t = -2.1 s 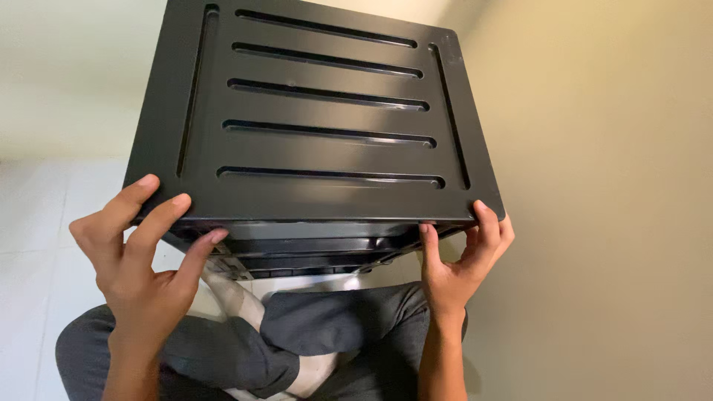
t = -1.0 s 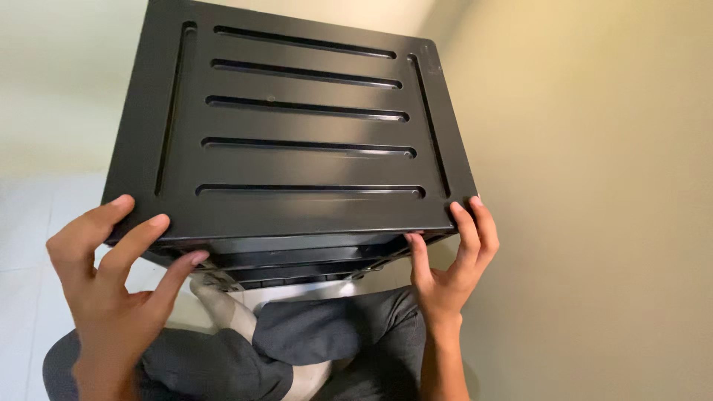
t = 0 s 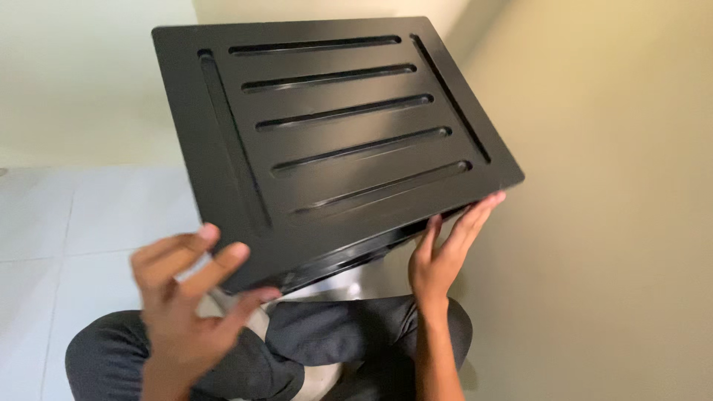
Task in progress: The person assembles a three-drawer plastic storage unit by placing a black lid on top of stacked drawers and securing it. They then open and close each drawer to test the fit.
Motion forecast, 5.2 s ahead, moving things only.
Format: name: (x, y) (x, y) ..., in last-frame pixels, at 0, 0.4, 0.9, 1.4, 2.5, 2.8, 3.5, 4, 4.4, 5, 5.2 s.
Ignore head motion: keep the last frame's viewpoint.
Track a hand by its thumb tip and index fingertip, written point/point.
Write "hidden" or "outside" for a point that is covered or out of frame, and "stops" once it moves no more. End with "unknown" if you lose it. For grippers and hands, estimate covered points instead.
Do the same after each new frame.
black-topped plastic drawer cabinet: (338, 150) (334, 147) (339, 144) (340, 162) (346, 159) (348, 154) (346, 150) (333, 148) (337, 143) (338, 143) (336, 136)
gray drawer with green latch: hidden (196, 169) (210, 184) (254, 228) (330, 261) (351, 263) (375, 256) (379, 262) (375, 255) (377, 255) (367, 255)
gray drawer with blue latch: hidden hidden (231, 227) (258, 259) (314, 282) (333, 283) (353, 276) (356, 273) (350, 272) (350, 269) (340, 270)
left hand: (276, 296)/(238, 251) (246, 268)/(243, 211) (194, 122)/(212, 107) (234, 187)/(229, 152) (255, 240)/(232, 200) (274, 271)/(255, 237) (289, 294)/(256, 254) (285, 309)/(255, 270) (281, 303)/(254, 255) (286, 299)/(261, 259) (274, 302)/(266, 250)
right hand: (436, 216)/(490, 194) (380, 234)/(429, 199) (248, 301)/(334, 246) (308, 313)/(337, 285) (398, 290)/(406, 280) (414, 269)/(430, 251) (432, 232)/(488, 199) (424, 236)/(463, 203) (413, 237)/(460, 200) (408, 238)/(463, 200) (427, 249)/(456, 196)

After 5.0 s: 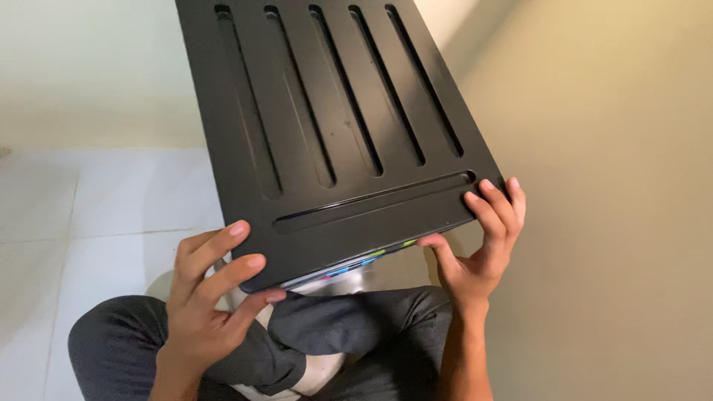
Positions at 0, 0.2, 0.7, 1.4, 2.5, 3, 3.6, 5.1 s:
black-topped plastic drawer cabinet: (340, 136) (336, 129) (322, 138) (320, 141) (329, 156) (335, 162) (330, 153) (331, 137)
gray drawer with green latch: (379, 253) (367, 254) hidden hidden hidden hidden (348, 281) (343, 241)
gray drawer with blue latch: (351, 267) (343, 269) hidden hidden hidden hidden (327, 289) (328, 259)
left hand: (286, 297)/(259, 257) (272, 301)/(264, 247) (223, 144)/(234, 108) (201, 104)/(214, 84) (181, 18)/outside (198, 34)/(209, 40) (200, 90)/(213, 83) (177, 226)/(216, 212)
right hand: (412, 235)/(470, 197) (431, 248)/(463, 192) (313, 226)/(300, 136) (268, 168)/(248, 87) (402, 27)/(391, 45) (423, 52)/(411, 63) (444, 101)/(418, 114) (465, 210)/(454, 189)

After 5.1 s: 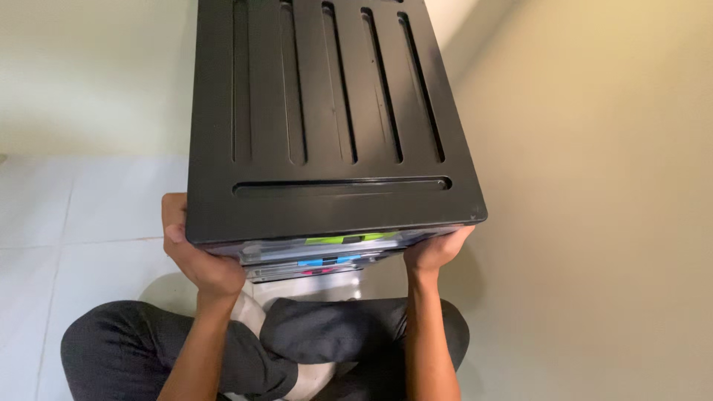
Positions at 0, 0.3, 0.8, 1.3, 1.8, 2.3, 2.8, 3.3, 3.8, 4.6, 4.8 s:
black-topped plastic drawer cabinet: (332, 139) (330, 137) (332, 119) (329, 142) (325, 157) (329, 140) stops
gray drawer with green latch: (343, 245) (341, 236) (348, 222) (336, 207) (329, 190) (327, 200) (326, 200) (329, 195) (333, 225) (331, 263) (338, 270)
gray drawer with blue latch: (328, 263) (328, 258) (330, 245) (322, 243) (316, 236) (317, 237) (317, 237) (317, 237) hidden hidden hidden
left hand: (175, 228)/(214, 214) (181, 214)/(215, 200) (201, 224)/(234, 201) (217, 214)/(224, 176) (220, 192)/(217, 171) (229, 219)/(210, 190) (203, 178)/(202, 200) (202, 171)/(200, 210) (191, 214)/(193, 246) (169, 337)/(210, 312) (175, 362)/(220, 326)
right hand: (466, 215)/(454, 193) (461, 212)/(453, 191) (461, 210)/(456, 188) (445, 203)/(438, 183) (411, 189)/(415, 176) (407, 216)/(425, 192) (442, 185)/(432, 187) (447, 176)/(438, 193) (456, 223)/(446, 230) (481, 307)/(458, 287) (488, 322)/(463, 298)

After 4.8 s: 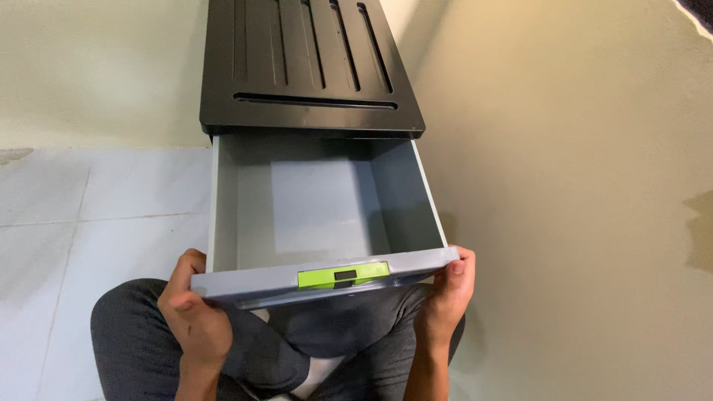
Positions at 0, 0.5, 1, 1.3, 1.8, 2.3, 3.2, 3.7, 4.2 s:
gray drawer with green latch: (323, 225) (338, 241) (340, 241) (335, 232) (312, 213) (309, 207) (311, 198) (312, 194) (317, 196)
left hand: (175, 297)/(215, 284) (187, 339)/(228, 312) (187, 345)/(227, 318) (168, 324)/(212, 274) (147, 270)/(192, 211) (150, 242)/(184, 179) (151, 199)/(184, 144) (145, 186)/(196, 155) (147, 183)/(196, 173)
right hand: (461, 265)/(441, 253) (485, 297)/(456, 276) (503, 305)/(451, 278) (498, 285)/(450, 245) (475, 256)/(432, 212) (469, 235)/(433, 189) (460, 193)/(435, 155) (457, 186)/(422, 178) (457, 186)/(430, 173)

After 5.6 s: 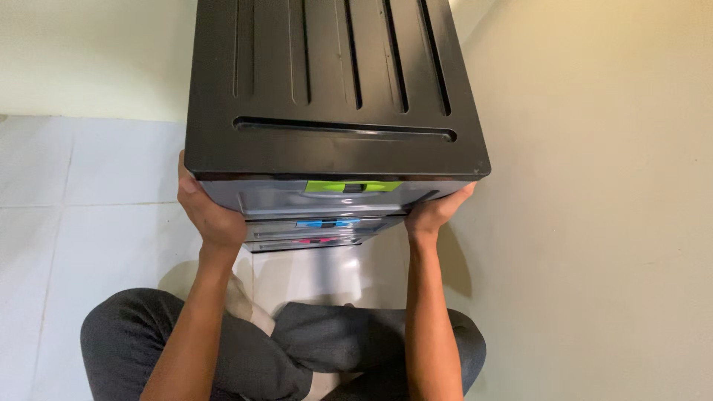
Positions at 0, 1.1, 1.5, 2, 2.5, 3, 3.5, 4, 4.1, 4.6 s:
gray drawer with blue latch: (323, 229) (321, 235) (321, 241) (322, 255) (320, 271) (318, 275) (314, 277) (320, 284) (319, 282) (319, 274)
left hand: (188, 179)/(223, 158) (228, 234)/(229, 221) (221, 248)/(230, 240) (213, 278)/(227, 273) (208, 303)/(226, 308) (204, 314)/(224, 329) (198, 321)/(226, 334) (188, 326)/(225, 308) (188, 325)/(224, 289) (191, 307)/(223, 261)
right hand: (472, 180)/(453, 153) (421, 223)/(404, 225) (421, 237)/(405, 238) (424, 269)/(410, 266) (426, 294)/(413, 292) (426, 307)/(413, 309) (427, 308)/(412, 313) (451, 304)/(415, 281) (451, 300)/(414, 273) (445, 281)/(417, 251)

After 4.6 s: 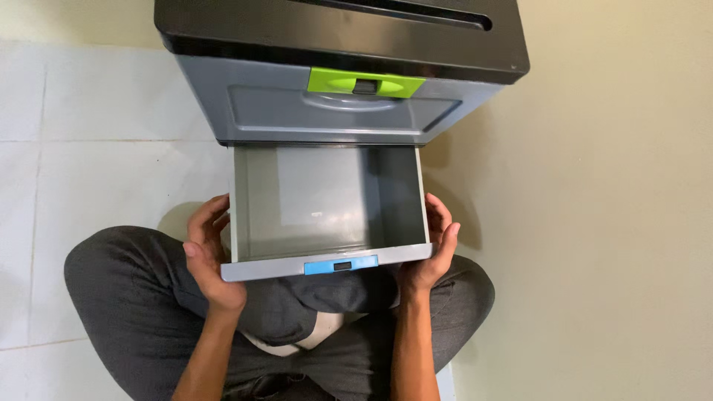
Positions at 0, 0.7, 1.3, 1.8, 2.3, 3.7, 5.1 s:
gray drawer with blue latch: (326, 213) (330, 201) (336, 190) (336, 188) (339, 193) (324, 177) (324, 177)
left hand: (187, 244)/(221, 200) (196, 199)/(222, 161) (199, 161)/(236, 136) (222, 168)/(207, 145) (230, 177)/(199, 157) (237, 192)/(236, 182) (240, 184)/(238, 192)
right hand: (457, 225)/(428, 196) (440, 204)/(434, 170) (455, 179)/(437, 156) (451, 174)/(438, 164) (450, 171)/(450, 154) (407, 185)/(396, 173) (400, 182)/(387, 180)

